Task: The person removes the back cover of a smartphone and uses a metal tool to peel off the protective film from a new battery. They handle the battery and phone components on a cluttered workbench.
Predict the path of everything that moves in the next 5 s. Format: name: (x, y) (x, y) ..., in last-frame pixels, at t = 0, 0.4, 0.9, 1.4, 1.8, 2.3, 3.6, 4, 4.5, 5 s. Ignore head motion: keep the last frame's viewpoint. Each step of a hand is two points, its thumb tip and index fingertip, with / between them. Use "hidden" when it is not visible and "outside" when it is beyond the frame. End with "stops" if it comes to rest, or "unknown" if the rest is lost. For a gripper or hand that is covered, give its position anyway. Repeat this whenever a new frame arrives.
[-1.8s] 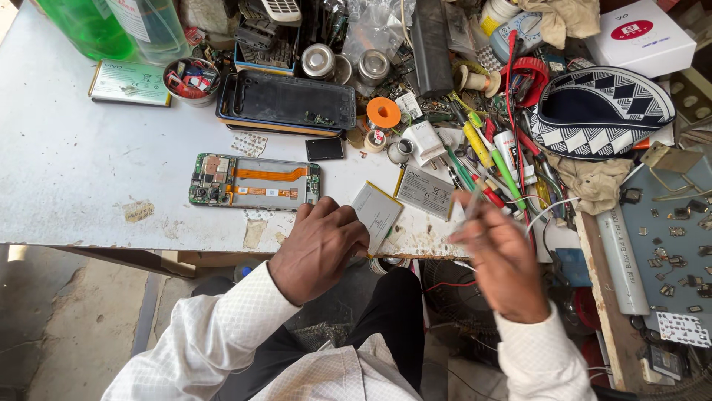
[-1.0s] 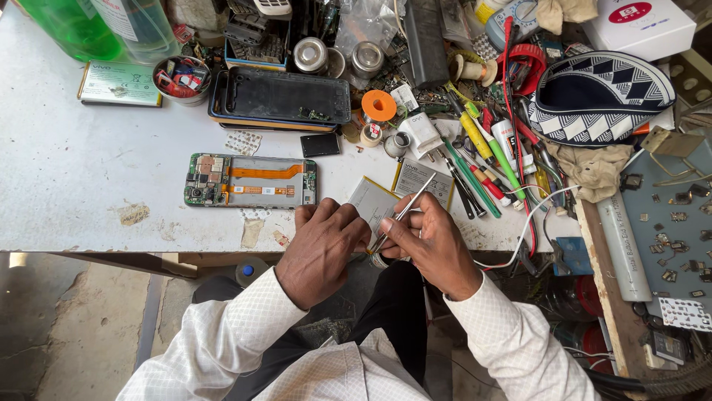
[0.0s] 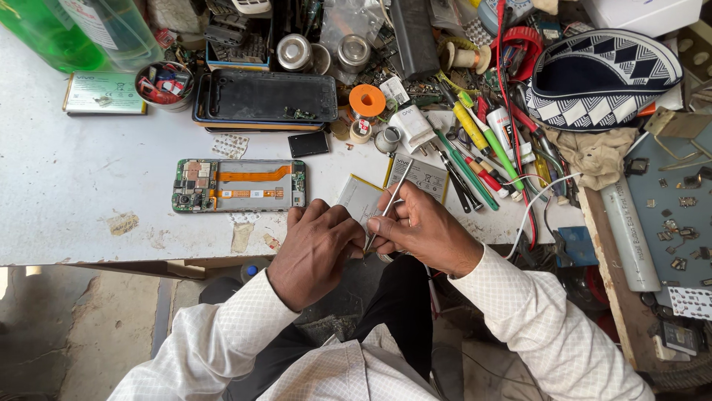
silver phone battery with yellow tape: (360, 204) (358, 202) (360, 202) (359, 201) (359, 201) (357, 200) (354, 199) (355, 200) (353, 214) (355, 226)
metal tweezers: (389, 203) (387, 210) (393, 206) (393, 206) (396, 207) (386, 201) (383, 199) (384, 206) (395, 254) (373, 283)
left hand: (352, 252)/(356, 248) (353, 253)/(354, 248) (347, 252)/(353, 246) (349, 249)/(354, 244) (351, 252)/(353, 246) (345, 250)/(356, 241) (343, 257)/(352, 241) (342, 259)/(360, 239) (337, 260)/(352, 247) (343, 272)/(347, 266)
right hand: (373, 220)/(378, 210) (374, 224)/(376, 215) (374, 222)/(380, 214) (376, 219)/(383, 212) (379, 223)/(386, 212) (372, 218)/(375, 211) (370, 222)/(376, 211) (373, 225)/(376, 220) (378, 255)/(363, 233) (374, 256)/(362, 246)

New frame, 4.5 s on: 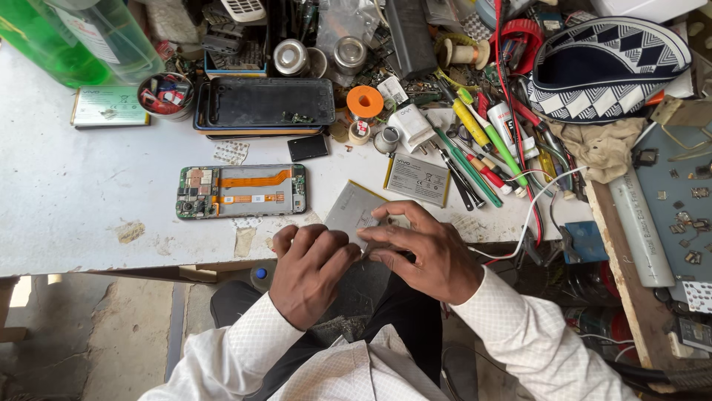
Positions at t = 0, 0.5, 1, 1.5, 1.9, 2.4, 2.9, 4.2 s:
silver phone battery with yellow tape: (355, 215) (358, 227) (363, 227) (364, 229) stops
metal tweezers: (398, 254) (378, 284) (376, 293) (374, 296) stops
left hand: (341, 261)/(355, 248) (347, 273)/(351, 268) (349, 266)/(352, 271) (352, 261)/(352, 270) (353, 273)/(358, 278) (348, 273)/(348, 279) stops
right hand: (382, 255)/(366, 234) (378, 256)/(365, 247) (379, 257)/(365, 248) (380, 261)/(364, 252) (376, 269)/(360, 259) (376, 268)/(356, 261) stops

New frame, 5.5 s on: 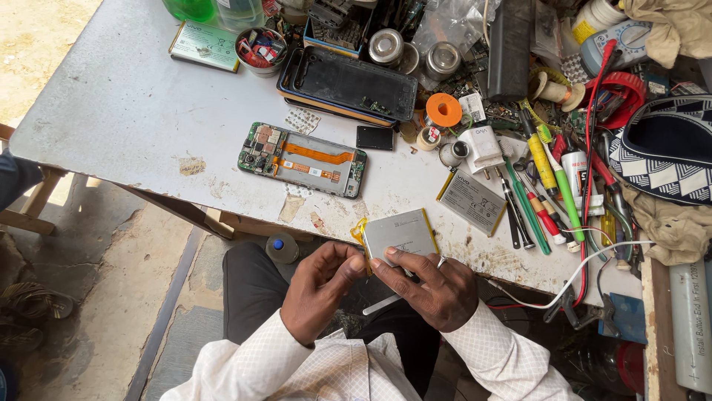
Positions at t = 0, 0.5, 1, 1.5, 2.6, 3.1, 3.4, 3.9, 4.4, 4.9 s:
silver phone battery with yellow tape: (399, 238) (397, 238) (397, 240) (399, 240) (398, 241) (400, 240) (400, 248) (428, 265) (436, 298) (431, 337)
metal tweezers: (384, 303) (384, 303) (384, 305) (386, 305) (385, 309) (393, 308) (422, 283) (472, 240) (484, 270) (467, 307)
left hand: (359, 263)/(362, 264) (362, 259)/(353, 262) (356, 257)/(363, 265) (354, 253)/(365, 259) (359, 256)/(366, 264) (361, 255)/(368, 260) (361, 255)/(350, 231) (408, 245)/(413, 246) (415, 282)/(422, 278) (402, 312)/(411, 300)
right hand: (396, 276)/(379, 264) (392, 276)/(377, 263) (394, 277)/(377, 263) (395, 277)/(378, 265) (394, 279)/(378, 269) (396, 277)/(384, 267) (430, 260)/(434, 242) (438, 249)/(432, 239) (449, 285)/(444, 272) (434, 320)/(429, 310)

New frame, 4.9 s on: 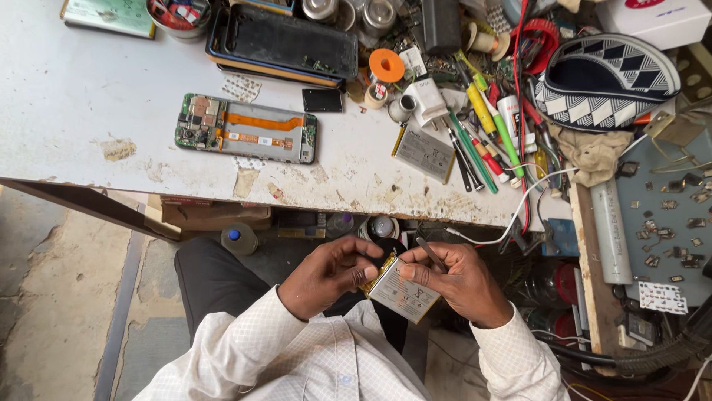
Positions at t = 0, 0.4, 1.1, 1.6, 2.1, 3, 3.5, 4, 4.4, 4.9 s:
silver phone battery with yellow tape: (403, 290) (399, 297) (390, 298) (394, 301) (393, 310) (388, 322) (384, 324) (383, 319) (390, 313) (373, 310)
metal tweezers: (432, 255) (425, 268) (416, 274) (418, 270) (417, 271) (404, 282) (399, 279) (401, 273) (411, 268) (394, 290)
left hand: (373, 273)/(380, 259) (367, 287)/(370, 274) (361, 288)/(358, 263) (367, 293)/(362, 268) (358, 298)/(361, 285) (358, 301)/(360, 293) (353, 305)/(356, 306) (355, 298)/(361, 296) (356, 304)/(356, 303) (345, 316)/(347, 308)
right hand: (403, 273)/(398, 266) (397, 280)/(393, 272) (386, 284)/(386, 273) (390, 286)/(390, 275) (391, 294)/(389, 286) (380, 306)/(378, 298) (379, 305)/(372, 296) (382, 302)/(374, 294) (387, 295)/(384, 289) (367, 314)/(369, 304)

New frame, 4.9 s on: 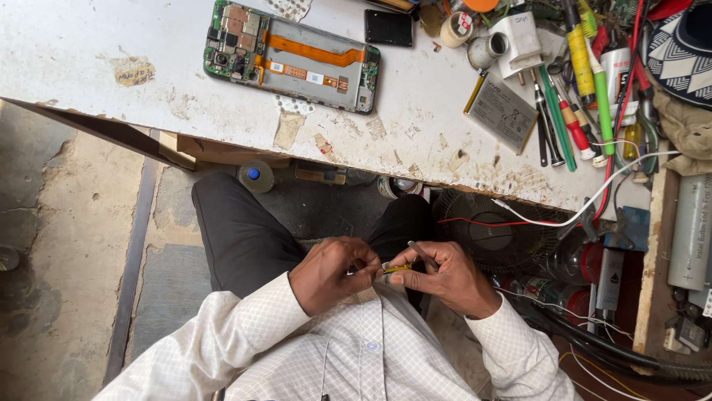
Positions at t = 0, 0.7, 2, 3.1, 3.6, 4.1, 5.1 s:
silver phone battery with yellow tape: (400, 274) (402, 277) (413, 283) (405, 148) (398, 135) (398, 138) (403, 142)
metal tweezers: (424, 256) (426, 256) (434, 260) (561, 158) (508, 134) (507, 138) (507, 149)
left hand: (371, 278)/(373, 269) (366, 267)/(369, 263) (378, 263)/(389, 242) (420, 133)/(413, 71) (413, 120)/(401, 54) (411, 126)/(401, 56) (420, 125)/(408, 59)
right hand: (394, 278)/(394, 266) (402, 279)/(396, 271) (413, 287)/(413, 283) (524, 162)/(539, 145) (474, 130)/(502, 121) (474, 131)/(502, 126) (474, 132)/(504, 135)

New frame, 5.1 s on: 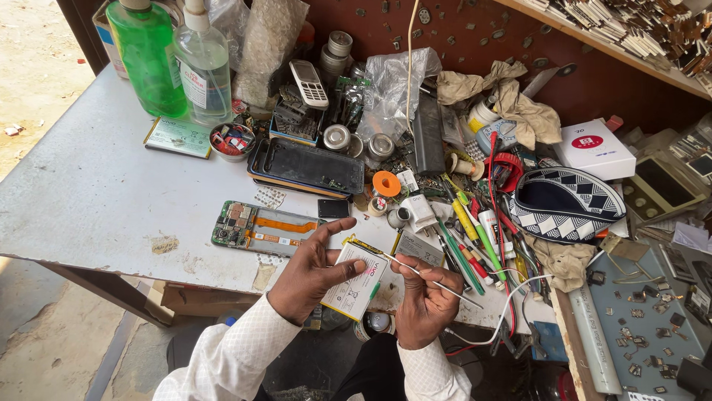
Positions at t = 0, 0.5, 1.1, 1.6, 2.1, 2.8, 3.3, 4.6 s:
silver phone battery with yellow tape: (354, 281) (355, 281) (355, 282) (357, 288) (357, 286) (357, 287) (357, 286) (365, 293)
metal tweezers: (432, 281) (441, 280) (427, 284) (438, 289) (429, 293) (425, 299) (450, 302) (408, 258)
left hand: (362, 267)/(353, 223) (361, 268)/(352, 223) (363, 270)/(354, 224) (366, 275)/(360, 228) (366, 275)/(359, 225) (366, 274)/(359, 227) (367, 276)/(358, 225) (372, 289)/(368, 231)
right hand: (406, 270)/(426, 271) (413, 269)/(437, 267) (402, 275)/(421, 273) (414, 270)/(433, 273) (402, 282)/(425, 280) (401, 282)/(421, 286) (422, 281)/(443, 279) (394, 270)/(409, 235)

